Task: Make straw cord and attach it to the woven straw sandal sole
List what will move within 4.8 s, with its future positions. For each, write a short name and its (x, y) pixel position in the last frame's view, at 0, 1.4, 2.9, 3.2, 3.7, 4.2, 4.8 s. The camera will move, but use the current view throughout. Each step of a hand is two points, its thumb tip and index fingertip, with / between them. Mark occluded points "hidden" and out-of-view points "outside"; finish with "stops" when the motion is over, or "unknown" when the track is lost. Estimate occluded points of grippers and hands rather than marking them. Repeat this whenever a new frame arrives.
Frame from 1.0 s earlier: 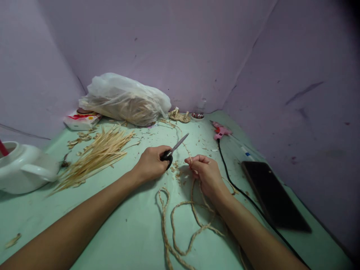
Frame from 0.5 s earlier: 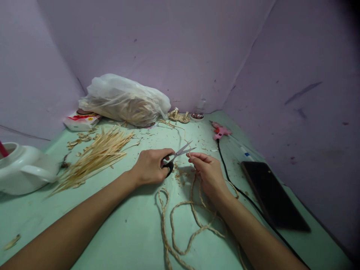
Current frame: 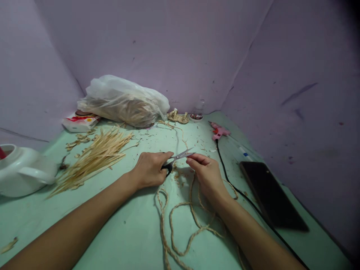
black-handled scissors: (175, 159) (175, 159) (170, 153) (171, 156) (171, 158) (169, 153) (168, 152)
left hand: (162, 169)/(174, 158) (164, 169)/(175, 163) (161, 163)/(171, 149) (161, 167)/(171, 151) (162, 166)/(172, 153) (160, 163)/(172, 156) (161, 162)/(169, 148)

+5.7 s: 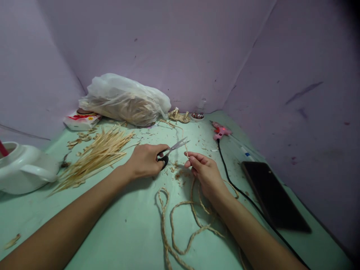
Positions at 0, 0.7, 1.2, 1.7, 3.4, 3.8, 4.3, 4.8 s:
black-handled scissors: (168, 152) (170, 156) (168, 150) (170, 153) (168, 146) (170, 148) (172, 150) (181, 154)
left hand: (161, 159)/(169, 151) (159, 164)/(171, 160) (158, 159)/(168, 153) (162, 162)/(171, 157) (173, 158)/(172, 149) unknown
right hand: (187, 155)/(184, 154) (188, 157)/(184, 154) (190, 152)/(189, 155) (191, 154)/(187, 156) (186, 155)/(183, 159) (176, 164)/(178, 168) (177, 165)/(178, 165) (178, 163)/(179, 163)

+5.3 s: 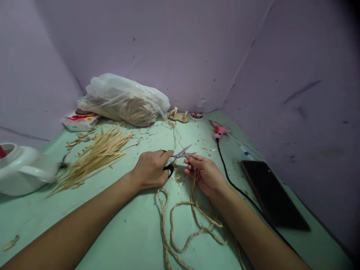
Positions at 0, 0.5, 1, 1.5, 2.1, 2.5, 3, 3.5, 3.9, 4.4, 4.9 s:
black-handled scissors: (175, 157) (176, 157) (175, 159) (173, 154) (173, 157) (170, 150) (173, 154) (175, 158) (175, 158) (166, 147) (168, 149)
left hand: (165, 168)/(173, 154) (165, 169)/(173, 152) (164, 170)/(172, 166) (165, 165)/(173, 150) (162, 166)/(173, 156) (163, 159)/(172, 151) (164, 164)/(172, 150) (166, 169)/(174, 152) (165, 168)/(175, 156) (164, 157)/(169, 148) (166, 160)/(171, 152)
right hand: (185, 159)/(187, 156) (186, 158)/(186, 159) (185, 158)/(185, 156) (187, 157)/(188, 153) (187, 156)/(188, 154) (187, 153)/(189, 153) (190, 152)/(188, 157) (190, 153)/(189, 155) (187, 154)/(188, 156) (187, 155)/(186, 154) (188, 161)/(184, 156)

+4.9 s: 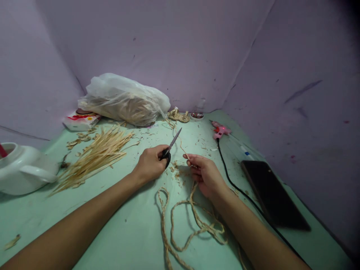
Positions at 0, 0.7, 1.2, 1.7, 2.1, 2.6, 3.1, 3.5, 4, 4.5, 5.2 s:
black-handled scissors: (169, 149) (175, 159) (173, 152) (162, 145) (165, 149) (172, 155) (174, 158) (173, 158) (175, 158) (177, 161) (170, 159)
left hand: (166, 160)/(172, 152) (165, 167)/(175, 157) (168, 163)/(173, 153) (168, 155)/(166, 146) (173, 158)/(170, 150) (182, 166)/(172, 153) (182, 170)/(173, 157) (180, 171)/(173, 157) (181, 169)/(173, 156) (181, 173)/(176, 160) (169, 170)/(170, 160)
right hand: (188, 160)/(185, 156) (187, 156)/(188, 155) (189, 156)/(190, 155) (182, 160)/(181, 159) (174, 167)/(173, 166) (178, 161)/(177, 160) (180, 160)/(181, 160) (184, 158)/(184, 156) (190, 150)/(192, 152) (194, 148)/(196, 150) (205, 142)/(204, 143)

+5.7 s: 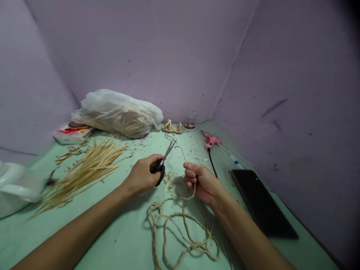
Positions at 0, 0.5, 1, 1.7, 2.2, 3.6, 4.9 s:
black-handled scissors: (163, 160) (158, 160) (155, 159) (169, 171) (167, 170) (145, 157) (131, 149)
braided straw cord: (184, 214) (177, 226) (178, 220) (182, 216) (183, 217) (180, 223) (169, 151)
left hand: (165, 172)/(165, 160) (169, 169)/(165, 160) (168, 167)/(161, 159) (162, 182)/(168, 165) (158, 179)/(169, 165) (142, 166)/(144, 160) (173, 151)/(171, 153)
right hand: (183, 165)/(185, 167) (165, 184)/(167, 190) (164, 181)/(166, 185) (181, 165)/(180, 165) (179, 164)/(179, 169) (161, 190)/(161, 190) (176, 169)/(172, 171)

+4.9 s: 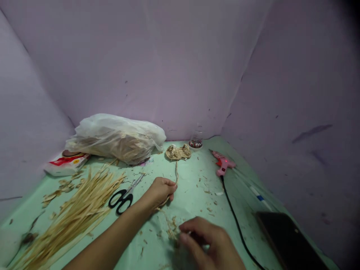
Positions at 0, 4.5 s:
braided straw cord: (175, 184) (204, 224)
woven straw sandal sole: (178, 153) (187, 189)
left hand: (180, 186)/(177, 188) (182, 206)/(186, 194)

